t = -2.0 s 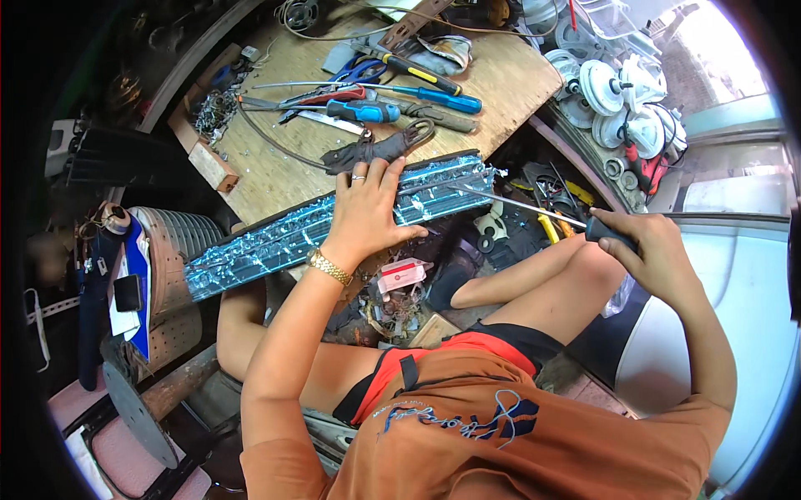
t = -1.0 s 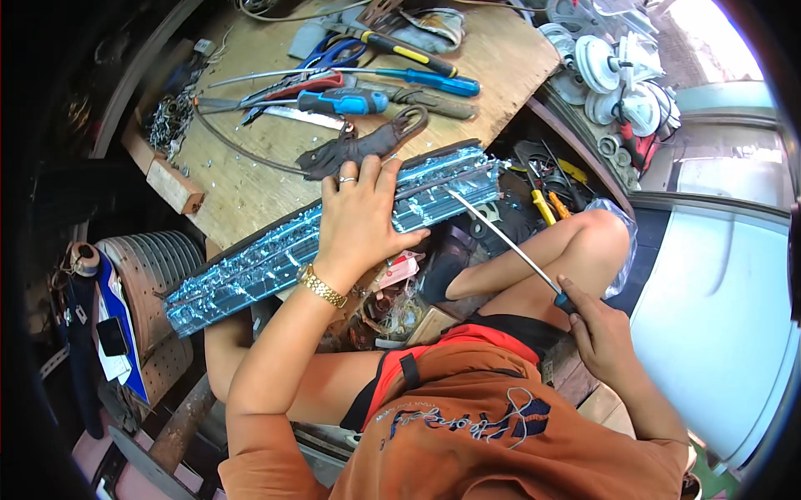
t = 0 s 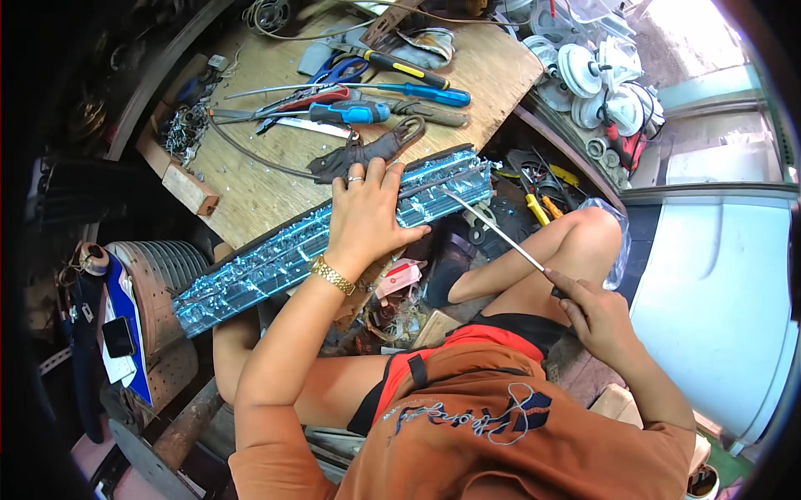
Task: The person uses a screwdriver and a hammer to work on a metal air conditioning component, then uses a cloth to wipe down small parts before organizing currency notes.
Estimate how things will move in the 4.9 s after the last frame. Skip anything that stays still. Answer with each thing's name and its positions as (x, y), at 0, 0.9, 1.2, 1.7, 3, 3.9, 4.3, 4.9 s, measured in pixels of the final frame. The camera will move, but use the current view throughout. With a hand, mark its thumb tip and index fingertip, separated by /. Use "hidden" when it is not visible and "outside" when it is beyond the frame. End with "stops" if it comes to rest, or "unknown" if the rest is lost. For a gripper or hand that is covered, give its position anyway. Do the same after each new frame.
long flathead screwdriver with blue and black handle: (518, 249) (478, 249) (459, 245) (467, 240) (501, 260) (466, 216) (476, 218) (479, 218)
left hand: (420, 232)/(397, 167) (411, 228)/(394, 163) (409, 229)/(393, 164) (409, 196)/(408, 161) (349, 261)/(309, 222) (365, 279)/(315, 224) (361, 272)/(314, 222) (360, 277)/(314, 228)
right hand: (569, 307)/(551, 273) (496, 302)/(497, 269) (467, 294)/(474, 263) (479, 292)/(483, 262) (578, 285)/(558, 260) (555, 226)/(513, 207) (559, 225)/(524, 210) (569, 230)/(530, 213)

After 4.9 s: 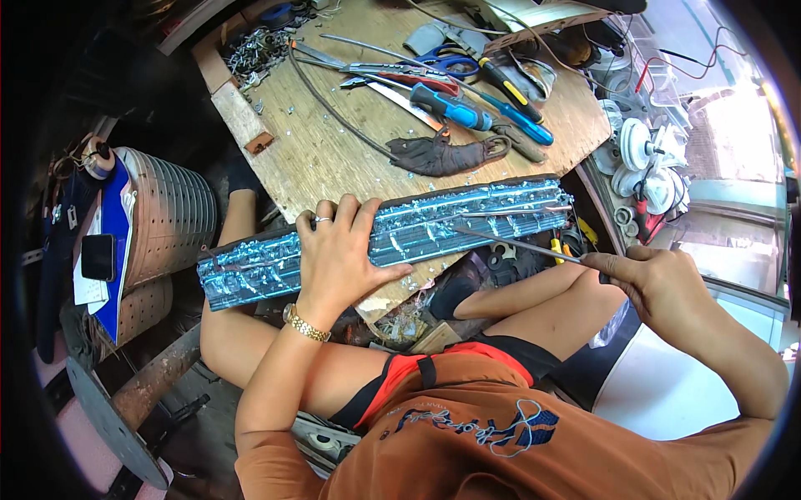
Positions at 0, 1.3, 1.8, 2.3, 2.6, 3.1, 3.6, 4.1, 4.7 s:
blue finned air conditioner coil: (388, 234) (391, 233) (389, 232) (394, 225) (396, 220) (379, 227) (380, 235) (368, 245) (358, 246)
long flathead screwdriver with blue and black handle: (551, 252) (532, 271) (533, 271) (479, 267) (465, 252) (538, 301) (521, 262) (513, 238) (490, 243)
left hand: (404, 270)/(373, 205) (404, 265)/(386, 197) (396, 271)/(390, 200) (390, 263)/(385, 195) (395, 256)/(389, 185) (346, 281)/(324, 206) (359, 281)/(334, 212) (361, 284)/(339, 218) (354, 282)/(329, 220)
right hand: (622, 287)/(596, 262) (597, 316)/(577, 291) (602, 332)/(564, 288) (502, 321)/(499, 292) (479, 295)/(482, 271) (599, 347)/(592, 317) (602, 304)/(581, 273) (612, 269)/(575, 239) (591, 278)/(555, 246)

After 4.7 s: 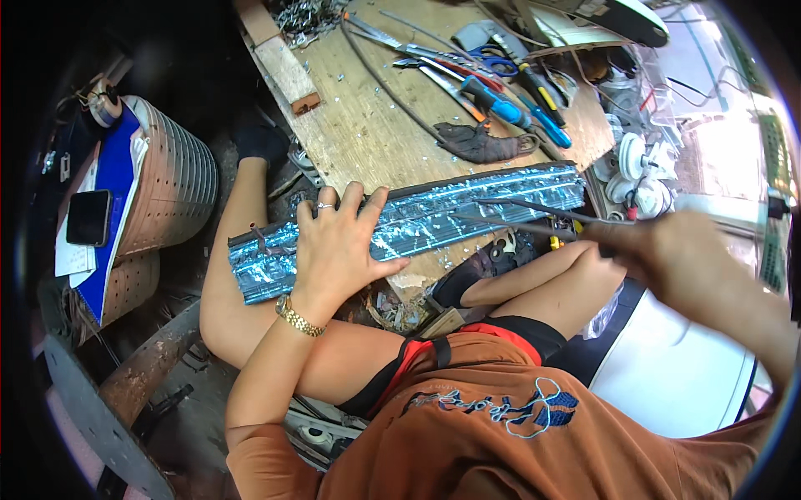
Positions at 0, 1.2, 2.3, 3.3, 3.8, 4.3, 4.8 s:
blue finned air conditioner coil: (408, 222) (426, 219) (436, 215) (458, 211) (474, 216) (472, 214) (462, 205)
long flathead screwdriver with blue and black handle: (551, 231) (543, 268) (550, 273) (470, 254) (528, 262) (534, 259) (548, 234)
dark copper tube: (488, 200) (488, 200) (488, 200) (488, 200) (499, 202) (502, 197) (472, 143)
left hand: (397, 260)/(381, 193) (403, 259)/(390, 190) (437, 252)/(432, 184) (436, 249)/(427, 177) (438, 216)/(435, 196) (433, 205)/(427, 197) (422, 165)/(416, 166)
right hand: (632, 268)/(605, 239) (602, 315)/(583, 285) (602, 330)/(579, 288) (492, 291)/(499, 266) (550, 308)/(559, 291) (558, 304)/(567, 285) (575, 278)/(579, 260)

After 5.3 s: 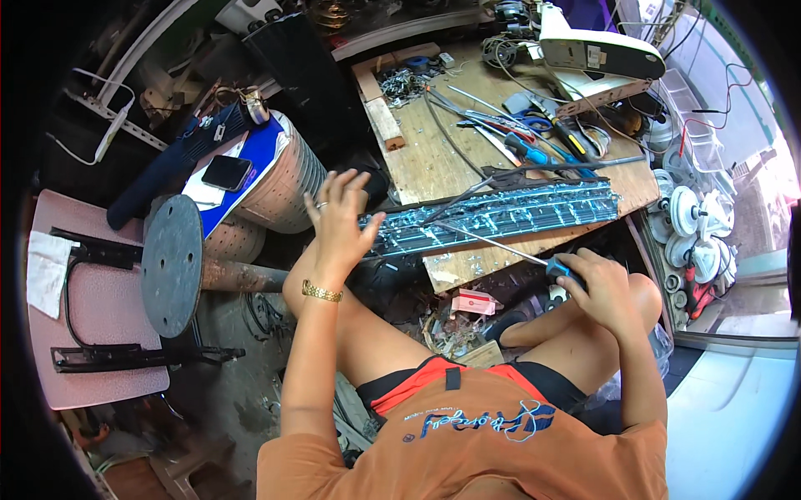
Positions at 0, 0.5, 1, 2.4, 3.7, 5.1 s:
blue finned air conditioner coil: (482, 216) (473, 222) (466, 227) (479, 227) (472, 240) (507, 225)
long flathead screwdriver with blue and black handle: (516, 252) (516, 231) (514, 248) (426, 268) (471, 145) (471, 145)
dark copper tube: (493, 179) (487, 181) (488, 194) (483, 187) (509, 186) (400, 97)
left hand: (377, 214)/(364, 180) (356, 227)/(352, 212) (358, 235)/(360, 228) (359, 223)/(359, 238) (443, 263)/(431, 207) (407, 120)/(449, 91)
right hand: (562, 283)/(562, 263) (570, 249)/(568, 229) (580, 282)/(568, 243) (470, 319)/(462, 293) (451, 229)/(449, 215) (461, 154)/(461, 119)

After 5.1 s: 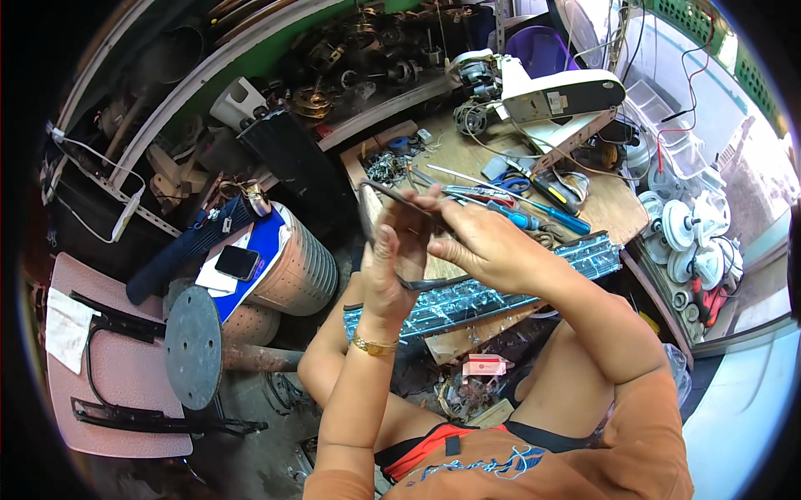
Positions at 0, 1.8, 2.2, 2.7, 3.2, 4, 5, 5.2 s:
dark copper tube: (373, 200) (395, 245) (415, 260) (407, 220) (390, 231) (402, 240) hidden hidden
left hand: (374, 230)/(412, 191) (404, 254)/(389, 225) (423, 279)/(401, 275) (431, 233)/(416, 229) (378, 245)/(429, 211) (423, 208)/(414, 221) (192, 419)/(191, 406) (175, 487)/(160, 473)
right hand: (427, 250)/(427, 213) (489, 253)/(485, 248) (481, 252)/(483, 244) (425, 254)/(420, 239) (442, 255)/(440, 264) (434, 250)/(414, 265) (427, 290)/(414, 265) (442, 278)/(431, 257)

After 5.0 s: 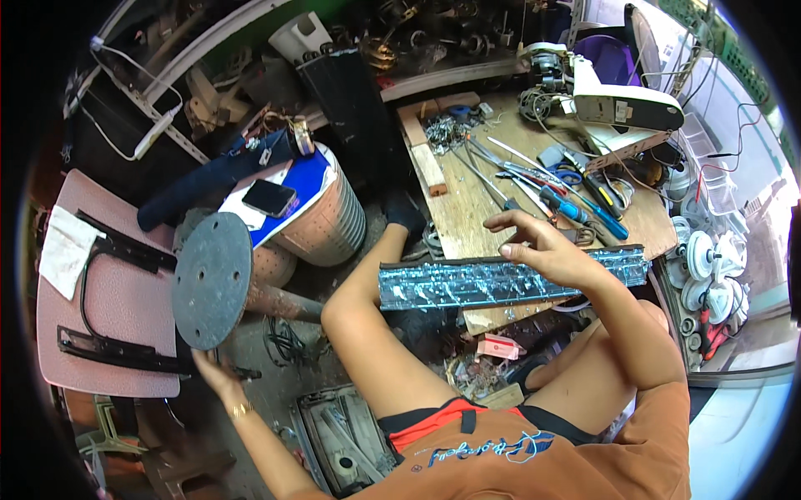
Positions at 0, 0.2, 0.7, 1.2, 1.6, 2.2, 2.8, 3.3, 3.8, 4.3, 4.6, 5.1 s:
white folded paper slip: hidden hidden hidden hidden hidden (490, 204) (508, 202) (525, 188) (520, 199) stops
left hand: (169, 371)/(169, 355) (145, 452)/(129, 434) unknown
right hand: (485, 254)/(470, 227) (501, 244)/(486, 222) (499, 244)/(483, 226) (496, 247)/(480, 229) (490, 246)/(474, 231) (521, 220)/(514, 209) (549, 198)/(548, 187) (528, 196)/(524, 182) (546, 183)/(542, 186) stops

